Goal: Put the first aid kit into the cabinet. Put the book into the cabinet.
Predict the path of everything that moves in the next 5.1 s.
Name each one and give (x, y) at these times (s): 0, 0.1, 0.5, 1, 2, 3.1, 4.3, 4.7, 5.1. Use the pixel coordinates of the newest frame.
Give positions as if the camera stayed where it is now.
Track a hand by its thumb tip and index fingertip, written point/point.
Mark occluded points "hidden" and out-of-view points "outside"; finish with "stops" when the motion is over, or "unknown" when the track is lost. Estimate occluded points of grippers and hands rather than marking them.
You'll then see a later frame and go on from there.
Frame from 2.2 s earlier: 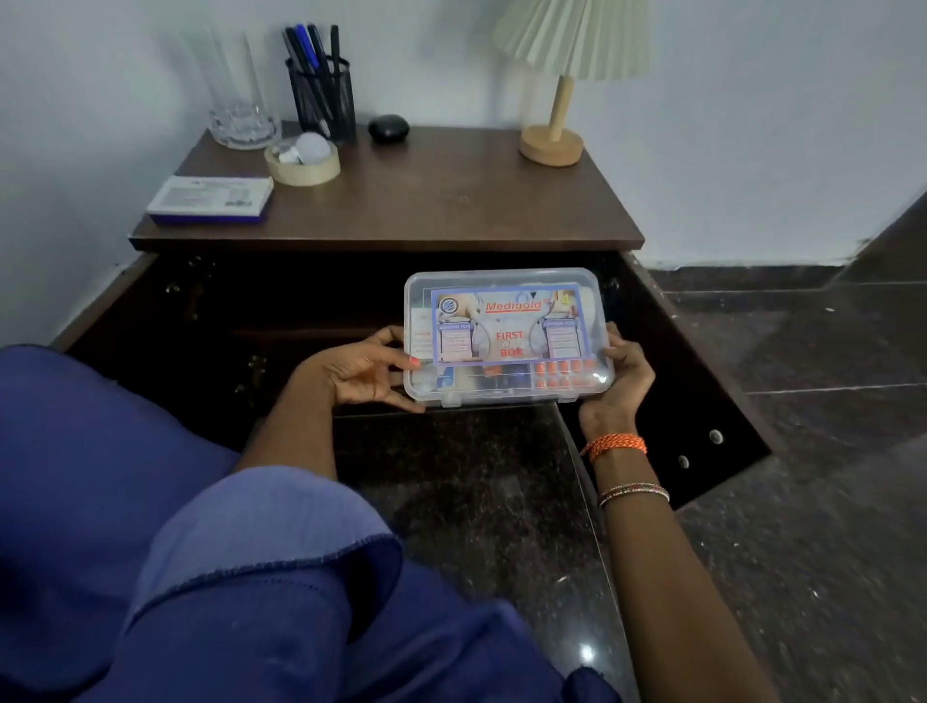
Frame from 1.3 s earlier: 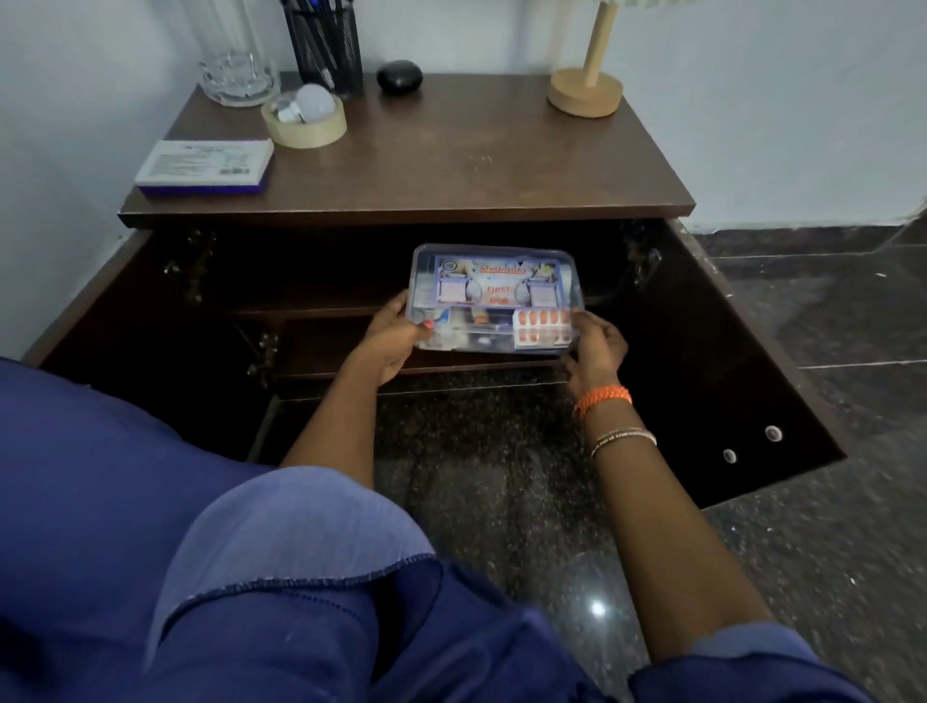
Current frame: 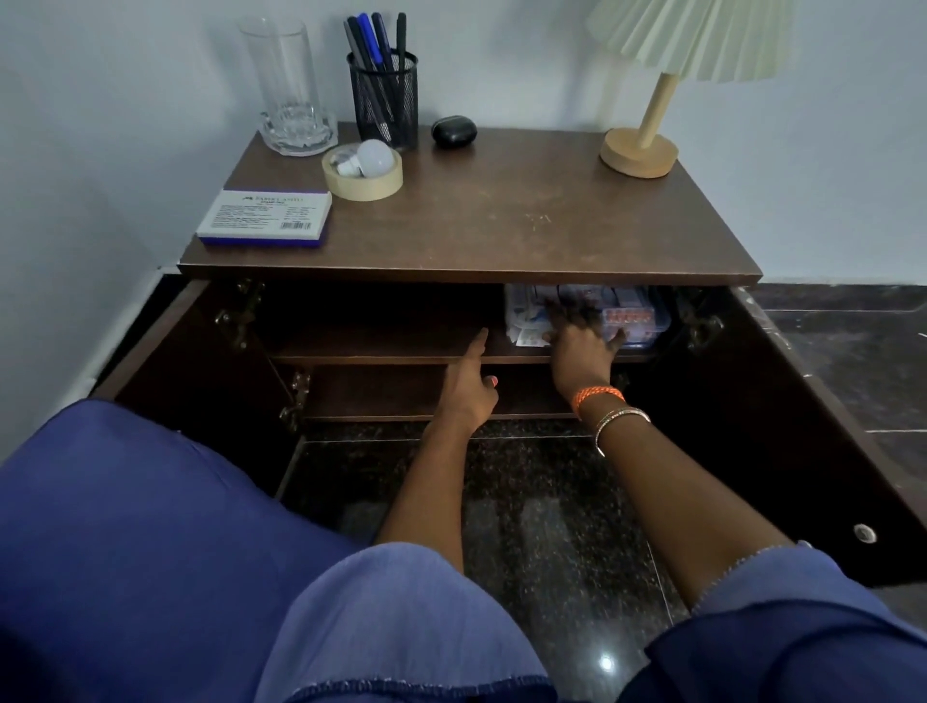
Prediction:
small white and purple book: (265, 217) (265, 217) (265, 217) (265, 217) (263, 217) (445, 363) (428, 320) (430, 318) (385, 326)
left hand: (490, 383)/(481, 328) (490, 382)/(483, 326) (434, 317)/(457, 296) (167, 227)/(117, 180) (169, 244)/(195, 236) (381, 361)/(367, 341) (414, 382)/(396, 349) (402, 372)/(389, 345) (325, 284)/(355, 280)
right hand: (564, 344)/(551, 296) (562, 346)/(550, 297) (497, 334)/(491, 323) (275, 224)/(273, 169) (241, 248)/(266, 196) (436, 394)/(444, 336) (447, 339)/(454, 285) (436, 346)/(438, 294) (397, 311)/(392, 310)

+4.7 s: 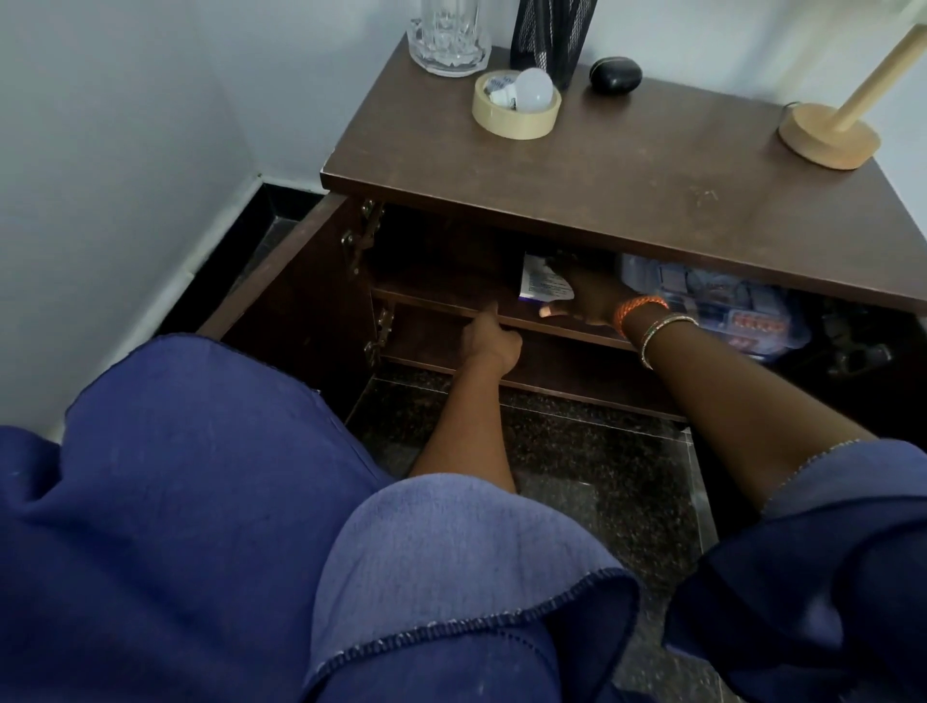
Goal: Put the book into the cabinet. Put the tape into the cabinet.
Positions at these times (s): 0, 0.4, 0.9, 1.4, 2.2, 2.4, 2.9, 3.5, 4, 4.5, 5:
roll of masking tape: (516, 106) (516, 106) (516, 106) (521, 87) (513, 130) (508, 223) (473, 272) (483, 263) stops
white light bulb: (527, 90) (527, 90) (527, 90) (527, 90) (527, 90) (527, 90) (527, 90) (527, 90) (527, 90) (527, 90) (504, 66)
left hand: (508, 334)/(496, 302) (471, 224)/(505, 226) (464, 181)/(466, 142) (471, 181)/(487, 155) (420, 185)/(419, 168) (386, 275)/(393, 257) (445, 320)/(448, 322) (455, 325)/(467, 326) (426, 234)/(445, 224) (438, 179)/(413, 147) (421, 188)/(414, 162)
right hand: (541, 313)/(550, 258) (534, 269)/(525, 266) (521, 129)/(537, 107) (523, 118)/(537, 105) (517, 210)/(530, 179) (509, 295)/(525, 260) (477, 296)/(485, 282) (488, 291)/(503, 272) (511, 235)/(488, 232) (504, 89)/(523, 65) (482, 84)/(515, 56)

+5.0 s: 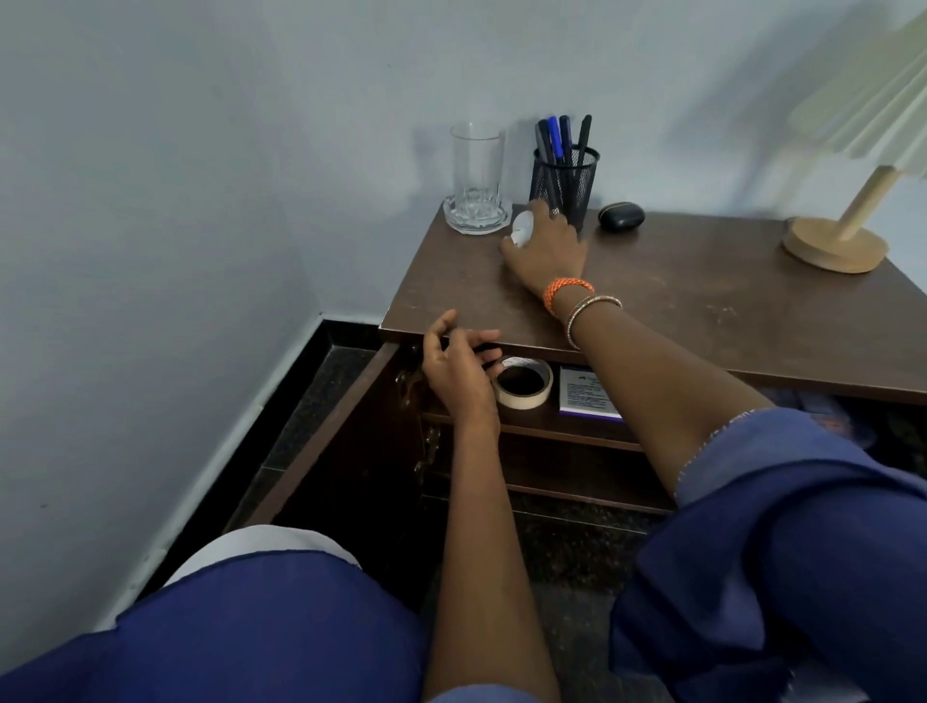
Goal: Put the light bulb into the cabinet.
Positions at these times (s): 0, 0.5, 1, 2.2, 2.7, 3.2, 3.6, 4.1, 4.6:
white light bulb: (523, 229) (510, 255) (486, 417) (451, 361) stops
left hand: (462, 333)/(454, 311) (453, 356)/(468, 346) (444, 442)/(463, 436) (455, 483)/(464, 480) (436, 439)/(442, 432) (555, 381)/(560, 393) (849, 539)/(849, 513) outside outside
right hand: (506, 240)/(531, 214) (508, 270)/(515, 232) (472, 424)/(493, 393) (439, 360)/(460, 346) (456, 355)/(471, 350) (594, 373)/(585, 377) outside outside outside/(923, 553)

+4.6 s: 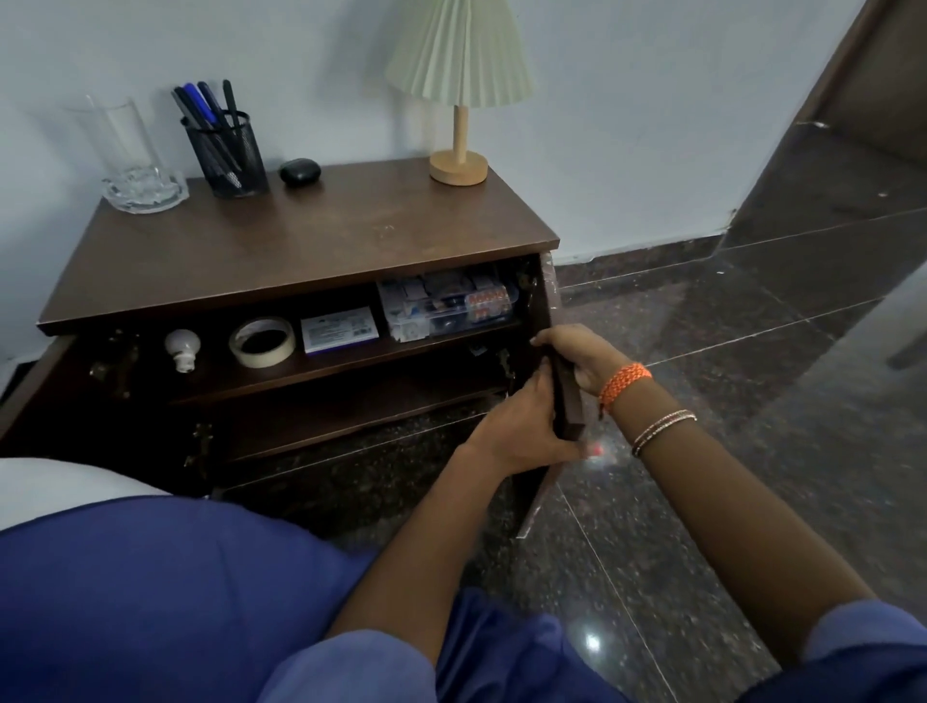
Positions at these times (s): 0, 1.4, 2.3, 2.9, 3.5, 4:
brown wooden cabinet door: (547, 399) (445, 328) (362, 371) (362, 371) (362, 371) (438, 326)
brown wooden cabinet door: (87, 420) (87, 420) (87, 420) outside (204, 440) (237, 382)
left hand: (602, 447)/(563, 354) (364, 356)/(348, 337) outside (4, 497)/(44, 528) (301, 423)/(302, 425) (355, 371)/(342, 348)
right hand: (533, 344)/(530, 344) (381, 322)/(388, 333) (34, 434)/(98, 429) outside/(100, 393) (242, 394)/(269, 393) (354, 324)/(373, 318)

